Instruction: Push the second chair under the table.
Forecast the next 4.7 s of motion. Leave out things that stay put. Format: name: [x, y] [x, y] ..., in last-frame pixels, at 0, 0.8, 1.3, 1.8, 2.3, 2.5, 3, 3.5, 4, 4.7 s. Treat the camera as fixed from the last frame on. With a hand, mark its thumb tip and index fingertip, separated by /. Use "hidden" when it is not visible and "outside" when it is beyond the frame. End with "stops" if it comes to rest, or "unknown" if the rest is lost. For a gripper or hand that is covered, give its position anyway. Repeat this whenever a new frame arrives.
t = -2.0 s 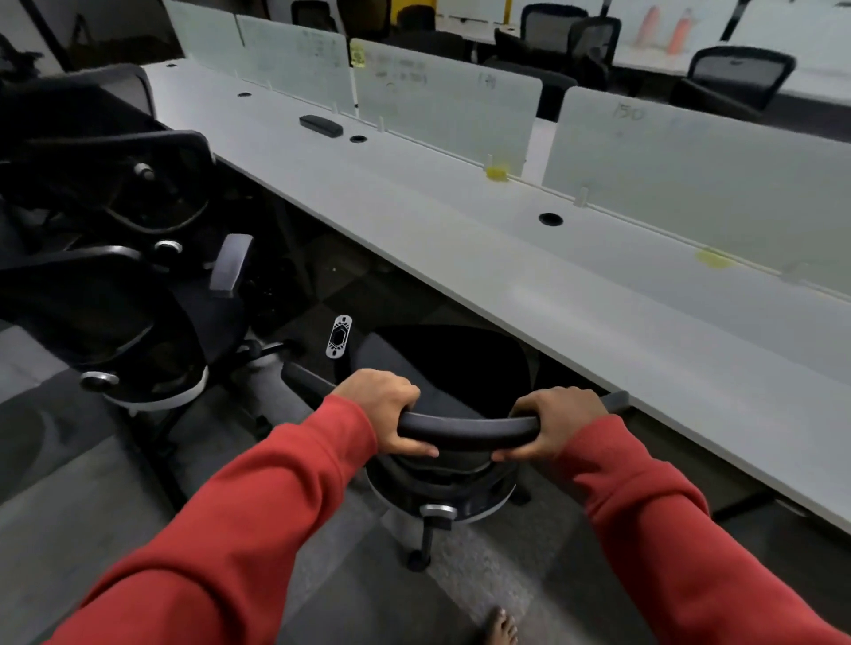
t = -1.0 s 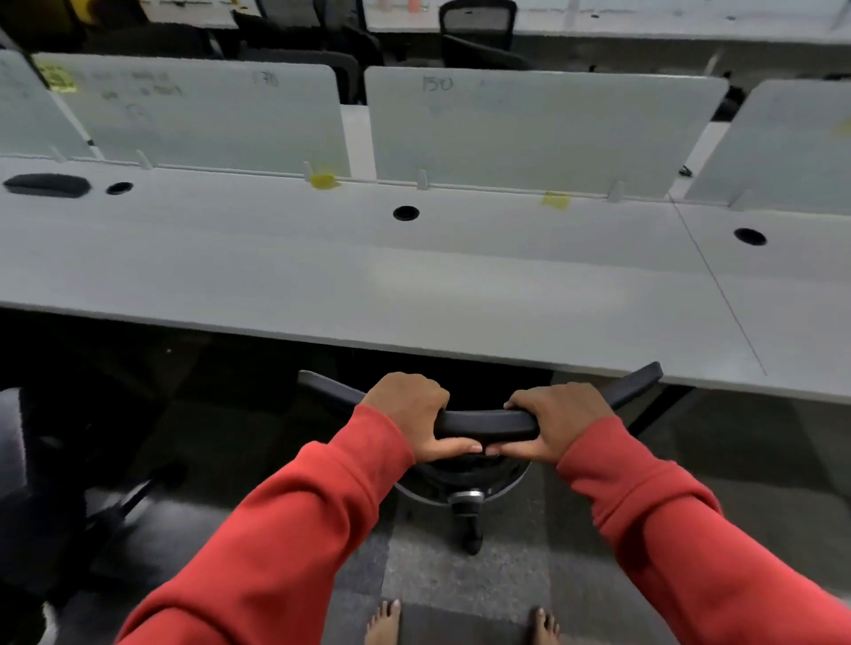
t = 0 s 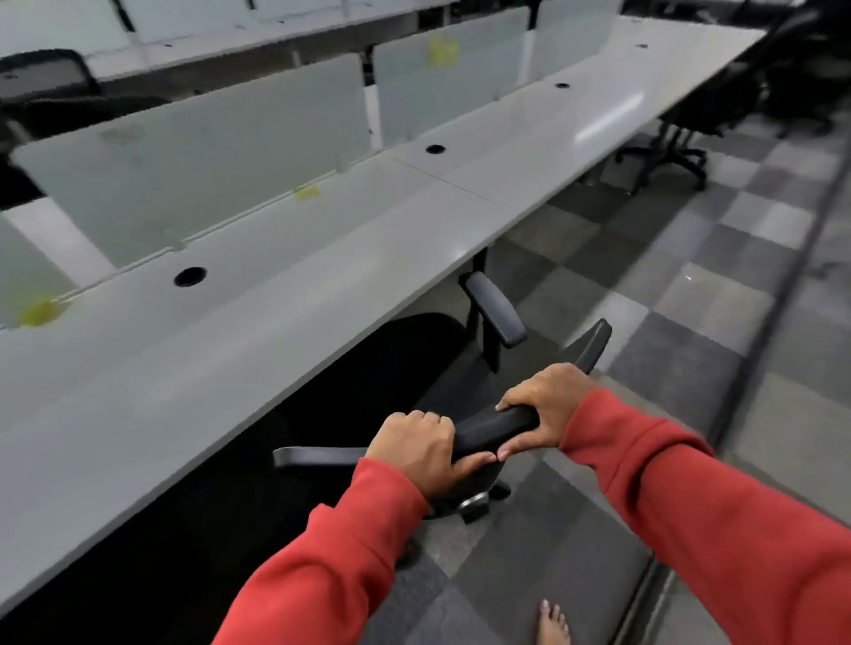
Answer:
black mesh office chair missing an armrest pad: [459, 426] [545, 444] [628, 368] [686, 284] [705, 242] [723, 227] [768, 182] [766, 151] [753, 129] [780, 104]
left hand: [490, 456]/[437, 433] [578, 461]/[524, 411] [667, 357]/[607, 327] [729, 272]/[674, 255] [747, 217]/[701, 206] [765, 201]/[719, 192] [800, 159]/[752, 160] [793, 129]/[754, 138] [781, 108]/[748, 114] [802, 83]/[770, 91]
right hand: [502, 457]/[493, 404] [585, 467]/[600, 420] [668, 360]/[668, 335] [741, 238]/[737, 271] [763, 200]/[775, 222] [778, 187]/[796, 205] [802, 146]/[816, 160] [805, 115]/[811, 132] [790, 108]/[794, 114] [803, 90]/[798, 90]

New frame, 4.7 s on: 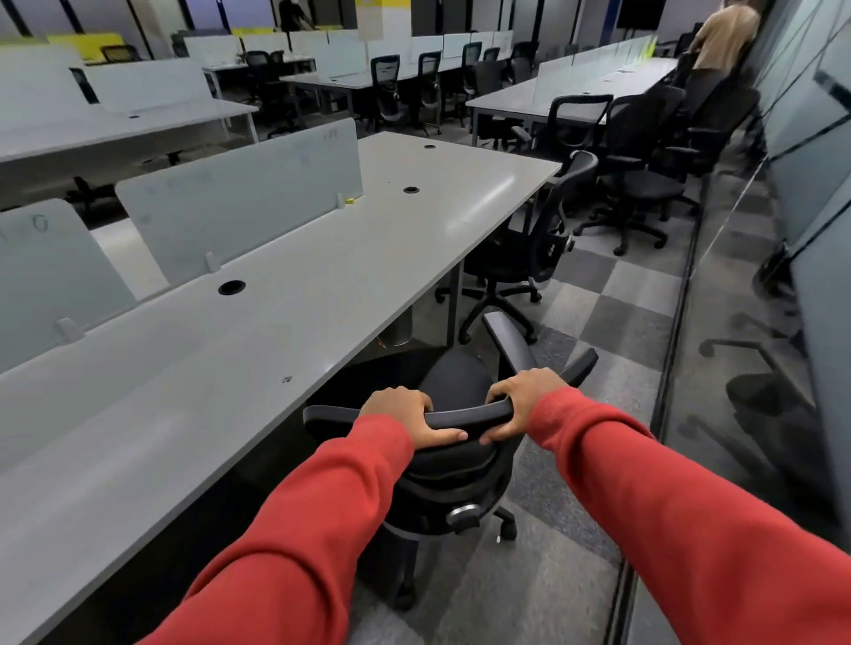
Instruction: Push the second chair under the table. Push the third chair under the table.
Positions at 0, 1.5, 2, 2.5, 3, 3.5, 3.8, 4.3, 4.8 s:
black mesh office chair missing an armrest pad: [445, 459] [502, 283] [502, 274] [498, 283] [498, 283] hidden hidden hidden hidden
left hand: [468, 434]/[430, 418] [510, 258]/[480, 272] [500, 250]/[473, 262] [435, 262]/[427, 282] [280, 457]/[269, 490] outside unknown
right hand: [478, 439]/[491, 403] [511, 258]/[498, 248] [507, 248]/[491, 243] [459, 255]/[443, 255] [313, 411]/[277, 415] outside unknown

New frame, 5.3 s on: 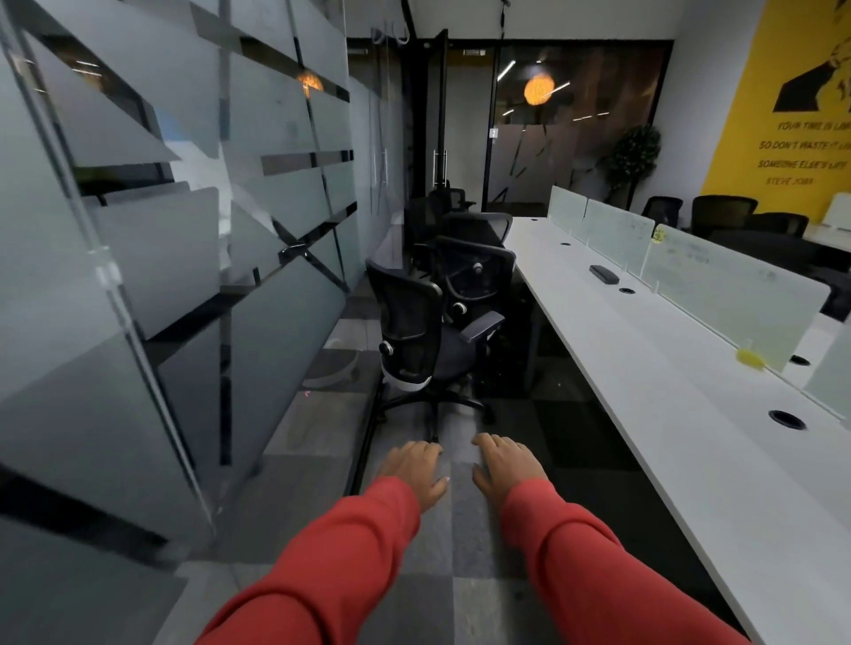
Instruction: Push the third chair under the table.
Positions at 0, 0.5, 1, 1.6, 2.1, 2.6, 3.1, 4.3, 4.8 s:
black mesh office chair with gray armrest: [423, 343] [423, 343] [423, 343] [423, 343] [422, 340] [426, 349] [431, 353] [488, 392] [497, 395]
left hand: [447, 475]/[439, 448] [447, 378]/[440, 365] [417, 320]/[413, 312] [405, 300]/[402, 285] [392, 286]/[394, 272] [400, 287]/[399, 283] [417, 293]/[410, 291] [476, 319]/[467, 316] [474, 305]/[475, 308]
right hand: [472, 462]/[473, 438] [457, 362]/[456, 353] [425, 321]/[426, 314] [412, 292]/[409, 287] [397, 284]/[404, 283] [419, 287]/[430, 287] [427, 284]/[447, 293] [487, 317]/[510, 327] [479, 313]/[500, 325]

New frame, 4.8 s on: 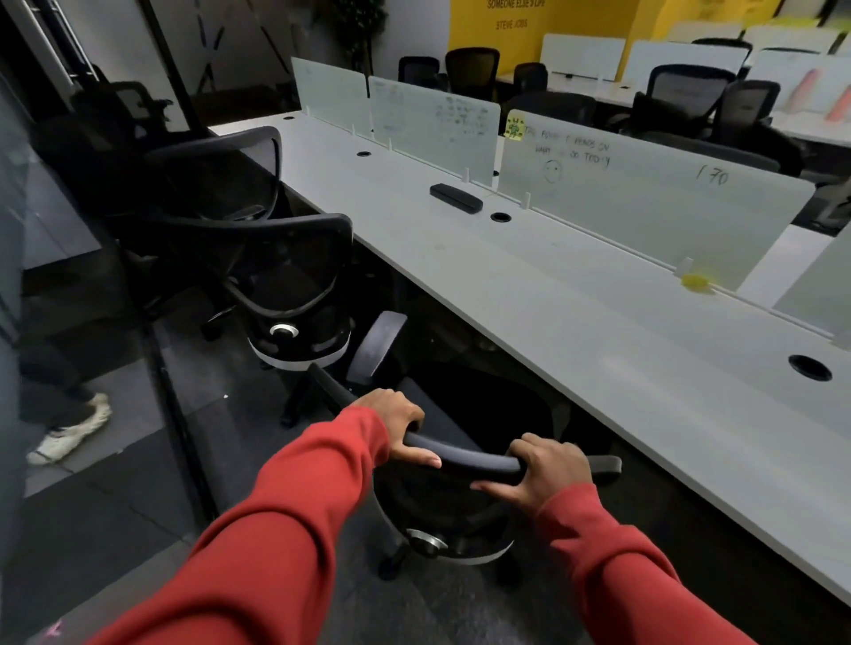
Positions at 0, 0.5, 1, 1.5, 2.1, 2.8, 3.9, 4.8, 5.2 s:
black mesh office chair with gray armrest: [452, 479] [442, 458] [465, 448] [475, 435] [456, 428] [425, 461] [426, 536] outside outside
left hand: [443, 466]/[411, 428] [400, 412]/[393, 376] [435, 387]/[429, 351] [439, 357]/[459, 346] [402, 352]/[431, 337] [358, 374]/[407, 366] [374, 424]/[431, 420] outside outside
right hand: [469, 483]/[518, 476] [403, 428]/[426, 410] [429, 395]/[454, 391] [446, 364]/[492, 386] [395, 345]/[457, 389] [329, 366]/[396, 437] [369, 440]/[380, 480] outside outside

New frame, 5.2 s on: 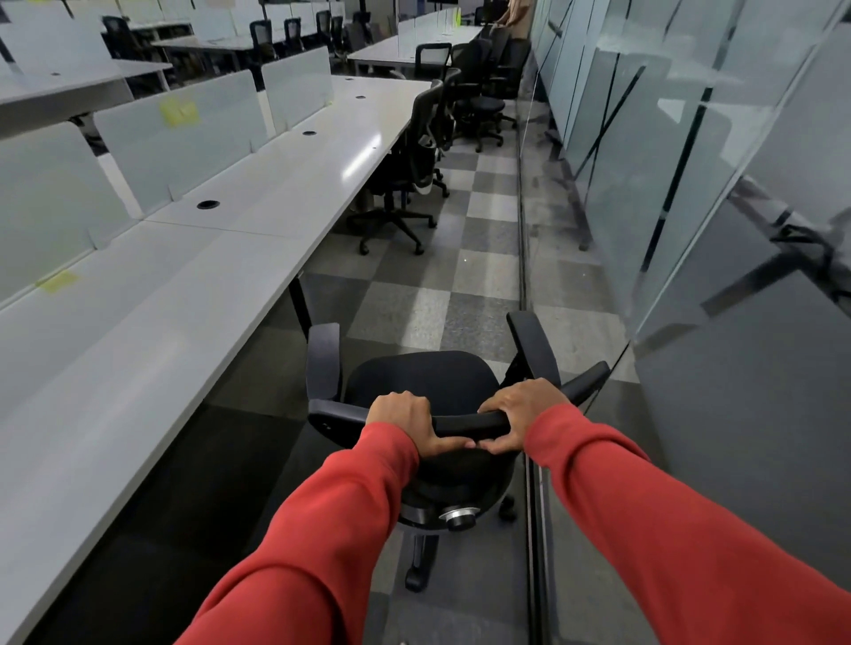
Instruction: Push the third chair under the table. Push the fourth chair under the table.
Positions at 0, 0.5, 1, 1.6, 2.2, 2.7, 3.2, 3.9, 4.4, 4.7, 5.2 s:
black mesh office chair with gray armrest: [445, 450] [430, 347] [436, 274] [428, 228] [417, 199] [427, 181] [419, 172] [418, 160] [419, 151] [418, 158] hidden
left hand: [476, 449]/[417, 433] [454, 331]/[412, 324] [447, 258]/[412, 259] [435, 211]/[406, 218] [435, 181]/[409, 191] [443, 160]/[420, 174] [432, 149]/[409, 161] [423, 140]/[407, 156] [415, 138]/[393, 149] [388, 147]/[371, 153] [405, 178]/[393, 181]
right hand: [478, 443]/[477, 411] [457, 328]/[461, 316] [448, 261]/[449, 253] [434, 216]/[432, 211] [434, 184]/[428, 181] [439, 164]/[430, 165] [429, 153]/[417, 156] [419, 144]/[406, 147] [403, 122]/[396, 136] [382, 139]/[374, 144] [400, 173]/[389, 179]

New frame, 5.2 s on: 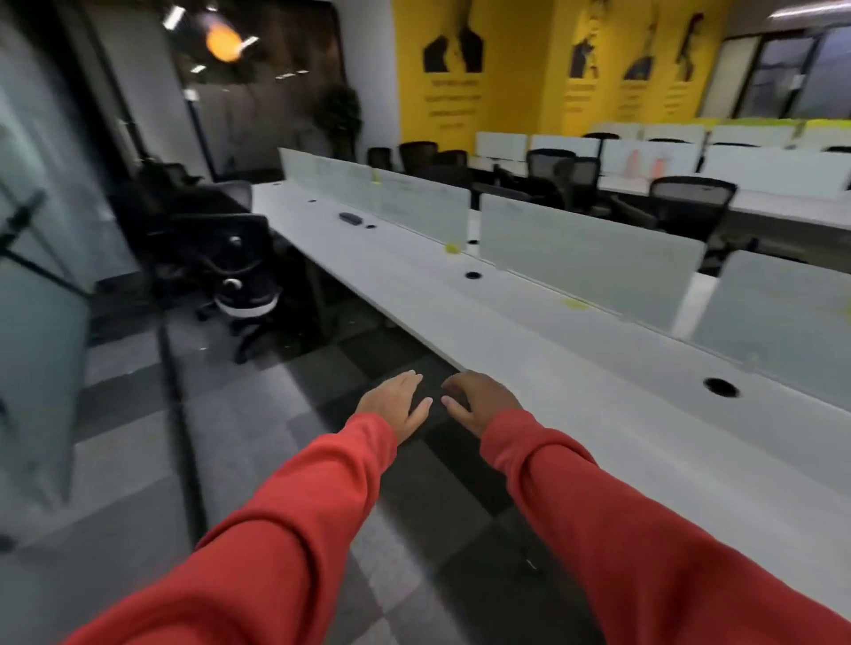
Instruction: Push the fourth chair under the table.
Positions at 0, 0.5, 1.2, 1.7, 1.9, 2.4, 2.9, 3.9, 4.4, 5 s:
left hand: [428, 398]/[419, 371] [314, 379]/[298, 361] [297, 322]/[279, 311] [241, 291]/[229, 281] [224, 284]/[212, 274] [224, 259]/[214, 253] [230, 239]/[221, 234] [202, 221]/[197, 218] [201, 210]/[196, 207] [206, 218]/[201, 212]
right hand: [445, 397]/[445, 386] [320, 378]/[321, 368] [311, 325]/[309, 320] [254, 294]/[255, 291] [238, 286]/[240, 283] [233, 261]/[235, 259] [237, 240]/[238, 238] [212, 222]/[213, 222] [208, 209]/[209, 209] [213, 220]/[221, 215]

